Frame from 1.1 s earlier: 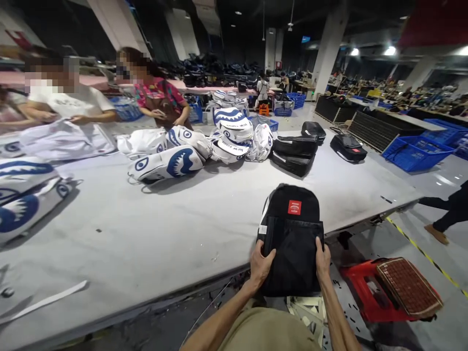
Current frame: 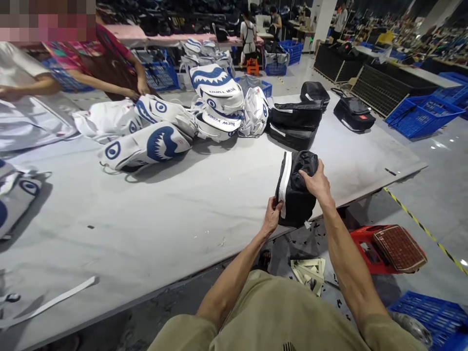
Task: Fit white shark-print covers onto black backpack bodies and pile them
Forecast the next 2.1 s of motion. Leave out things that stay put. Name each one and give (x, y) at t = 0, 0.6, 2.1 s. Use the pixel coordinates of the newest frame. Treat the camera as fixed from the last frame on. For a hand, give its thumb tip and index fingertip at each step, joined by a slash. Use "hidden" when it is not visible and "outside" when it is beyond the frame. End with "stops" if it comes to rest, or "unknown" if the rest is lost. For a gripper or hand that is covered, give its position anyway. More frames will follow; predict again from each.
white shark-print backpack with black lining: (296, 188) (297, 198) (338, 260)
left hand: (282, 202)/(280, 201) (281, 185)/(281, 174) unknown
right hand: (301, 170)/(321, 160) (304, 187)/(317, 170) (363, 284)/(364, 271)

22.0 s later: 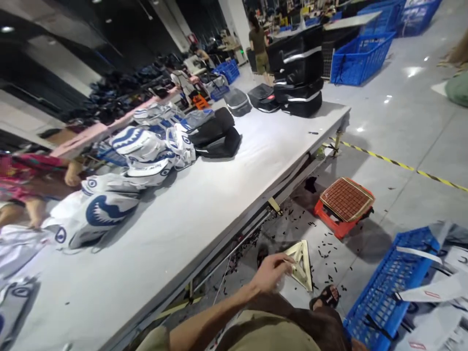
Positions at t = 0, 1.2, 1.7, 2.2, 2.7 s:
white shark-print backpack with black lining: (220, 147) (196, 143) (173, 154) (149, 223) (70, 245)
left hand: (291, 265)/(293, 263) (223, 145)/(220, 142) (203, 190)/(207, 185) (192, 281)/(207, 264) (154, 264)/(153, 246)

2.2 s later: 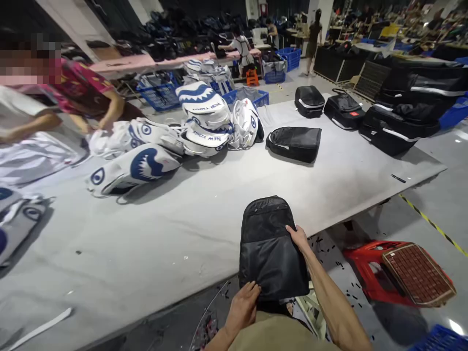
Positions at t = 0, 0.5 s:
white shark-print backpack with black lining: (271, 249) (254, 305)
left hand: (247, 306)/(265, 290) (231, 283)/(238, 259)
right hand: (287, 225)/(288, 227) (290, 246)/(292, 235)

